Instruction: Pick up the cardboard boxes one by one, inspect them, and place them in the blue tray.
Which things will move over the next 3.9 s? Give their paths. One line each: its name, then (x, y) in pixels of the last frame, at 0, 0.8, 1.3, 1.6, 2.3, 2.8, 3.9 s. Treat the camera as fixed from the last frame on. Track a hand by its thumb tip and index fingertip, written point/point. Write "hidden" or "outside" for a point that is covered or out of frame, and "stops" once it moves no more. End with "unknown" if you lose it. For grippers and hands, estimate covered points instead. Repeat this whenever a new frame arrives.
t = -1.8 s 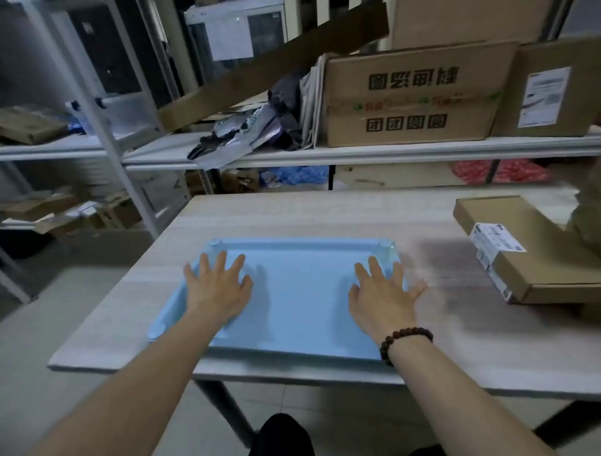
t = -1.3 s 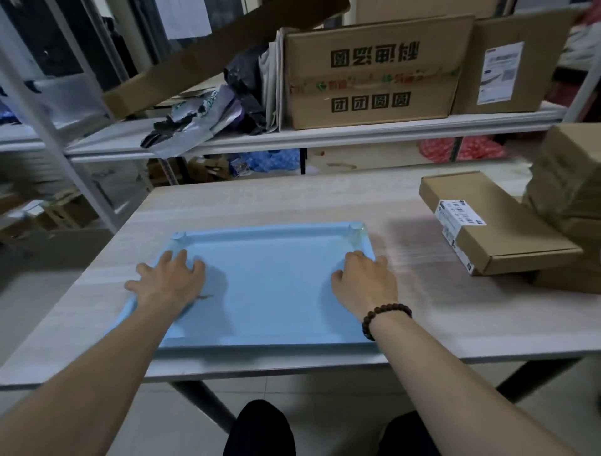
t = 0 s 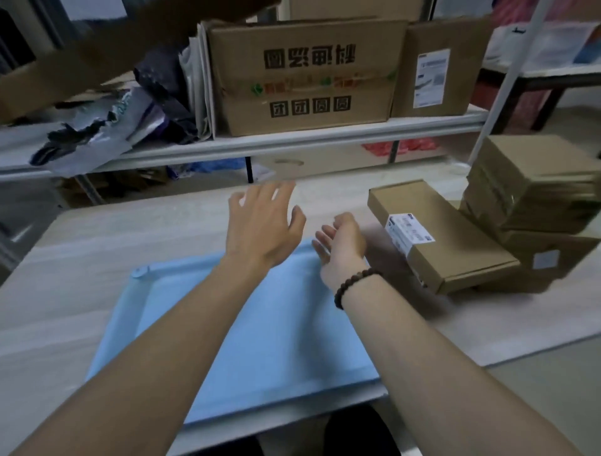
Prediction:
flat cardboard box with white barcode label: (439, 235) (426, 231) (298, 200) (252, 209) (258, 246) (256, 222) (257, 238)
left hand: (294, 207)/(290, 186) (289, 250)/(289, 217) (232, 206)/(228, 211) (191, 232)/(185, 226) (203, 286)/(183, 270) (154, 242)/(199, 246) (199, 271)/(159, 232)
right hand: (334, 219)/(327, 224) (405, 233)/(388, 239) (313, 229)/(311, 238) (317, 213)/(320, 220) (338, 209)/(316, 227) (314, 234)/(317, 222) (315, 233)/(325, 204)

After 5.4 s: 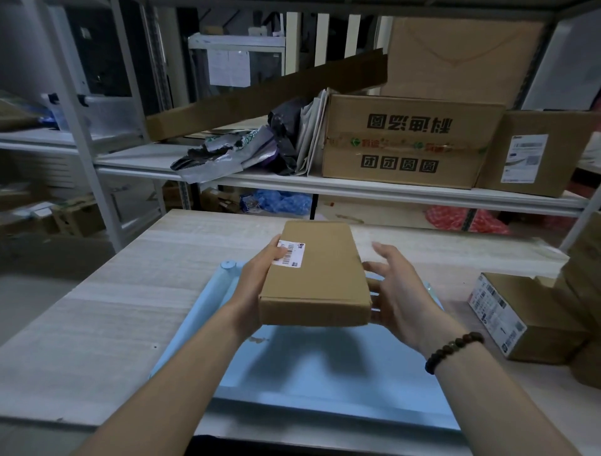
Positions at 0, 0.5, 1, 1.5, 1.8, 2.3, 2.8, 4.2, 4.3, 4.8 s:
flat cardboard box with white barcode label: (316, 273) (327, 238) (335, 251) (346, 226) (329, 245) (268, 322) (257, 327) stops
small plain cardboard box with side shipping label: (526, 318) (526, 318) (526, 318) (526, 318) (526, 318) (526, 318) (526, 318) (511, 297) (515, 277) (414, 239)
left hand: (290, 252)/(301, 243) (296, 238)/(302, 232) (293, 250)/(298, 236) (303, 235)/(299, 209) (297, 233)/(301, 206) (288, 259)/(274, 231) (398, 256)/(388, 251) (470, 286)/(454, 264) (479, 276)/(442, 257) (416, 246)/(406, 234)
right hand: (368, 245)/(349, 263) (351, 251)/(348, 245) (379, 241)/(364, 229) (368, 244)/(361, 228) (356, 238)/(343, 236) (291, 286)/(284, 304) (357, 307)/(350, 312) (491, 308)/(557, 296) (495, 296)/(567, 276) (440, 235)/(439, 226)

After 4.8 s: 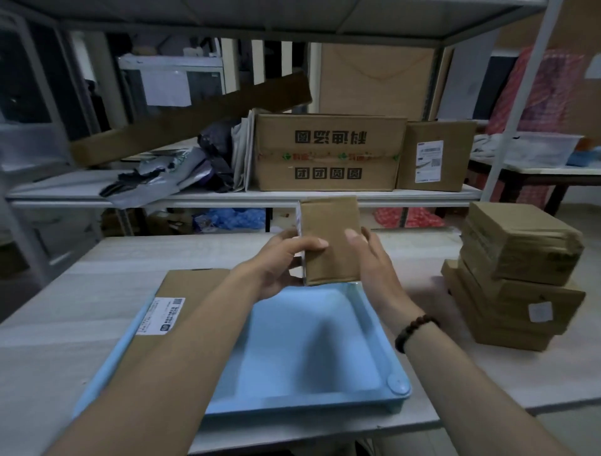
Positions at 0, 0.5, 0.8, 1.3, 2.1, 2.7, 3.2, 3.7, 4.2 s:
small plain cardboard box with side shipping label: (330, 240) (294, 250) (290, 264) (299, 254) (280, 263) (271, 249) (268, 253) (278, 258) (277, 256)
left hand: (327, 246)/(322, 236) (285, 283)/(277, 226) (271, 296)/(274, 230) (260, 246)/(263, 249) (269, 295)/(268, 241) (243, 231)/(263, 235) (267, 247)/(274, 247) (249, 246)/(252, 233) (254, 243)/(265, 242)
right hand: (341, 234)/(348, 227) (336, 222)/(296, 246) (311, 226)/(284, 260) (315, 242)/(302, 259) (288, 296)/(288, 248) (288, 245)/(275, 241) (281, 254)/(271, 247) (301, 248)/(288, 253) (280, 245)/(289, 244)

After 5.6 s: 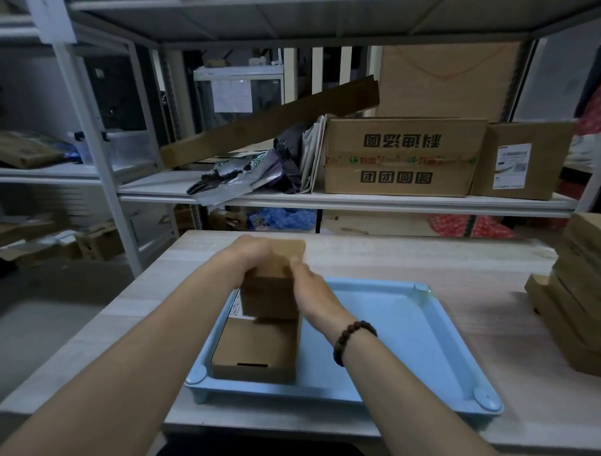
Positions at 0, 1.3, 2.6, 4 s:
small plain cardboard box with side shipping label: (272, 279) hidden (296, 272) (296, 272)
taped cardboard box printed MALISA: (580, 252) (580, 252) (404, 200) (382, 241)
left hand: (269, 244)/(267, 254) (528, 258)/(528, 222) (405, 241)/(376, 183) (360, 266)/(364, 194)
right hand: (293, 252)/(283, 265) (591, 242)/outside (492, 188)/(431, 208) (405, 279)/(393, 224)

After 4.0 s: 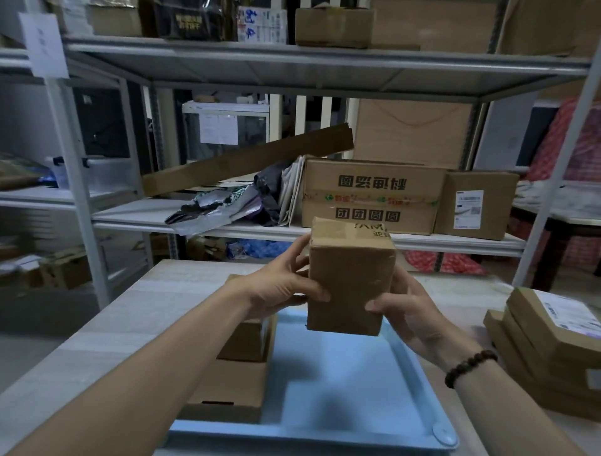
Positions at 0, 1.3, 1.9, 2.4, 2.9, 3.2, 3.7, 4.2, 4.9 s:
taped cardboard box printed MALISA: (349, 276) (361, 296) (344, 293) (362, 325) (378, 296) (371, 295) (349, 278) (359, 272) (341, 264)
left hand: (325, 302)/(331, 234) (336, 259)/(323, 294) (345, 270)/(338, 279) (338, 276)/(326, 293) (380, 307)/(373, 250) (369, 291)/(359, 266) (349, 278)/(335, 263) (303, 279)/(330, 225) (328, 245)/(323, 230)
right hand: (367, 314)/(357, 262) (379, 268)/(378, 292) (363, 293)/(353, 292) (380, 299)/(363, 314) (394, 287)/(362, 309) (385, 286)/(351, 316) (395, 263)/(371, 300) (384, 278)/(362, 275) (355, 285)/(353, 249)

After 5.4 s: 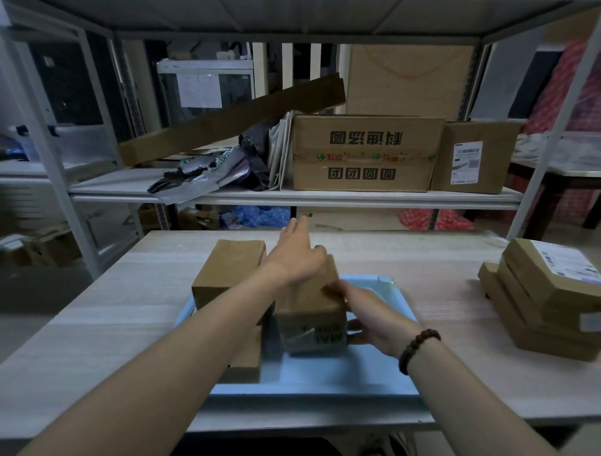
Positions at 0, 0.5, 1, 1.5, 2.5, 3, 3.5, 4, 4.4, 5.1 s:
taped cardboard box printed MALISA: (312, 310) (300, 314) stops
cardboard box printed SPENNY: (554, 282) (554, 282) (554, 282) (555, 272) (358, 224) (378, 224) (359, 211) (361, 241) (364, 237) (362, 222)
left hand: (319, 246)/(303, 214) (379, 247)/(370, 232) (482, 270)/(486, 236) (461, 277)/(463, 243) (364, 238)/(327, 204) (336, 248)/(359, 187) (349, 200)/(344, 194) (346, 238)/(342, 209) (349, 226)/(345, 213) (326, 267)/(333, 187)
right hand: (326, 287)/(319, 302) (369, 283)/(366, 296) (519, 277)/(566, 252) (526, 287)/outside (408, 236)/(388, 240) (410, 203)/(379, 212) (386, 234)/(380, 203) (379, 245)/(373, 218) (383, 234)/(371, 228) (376, 275)/(386, 200)

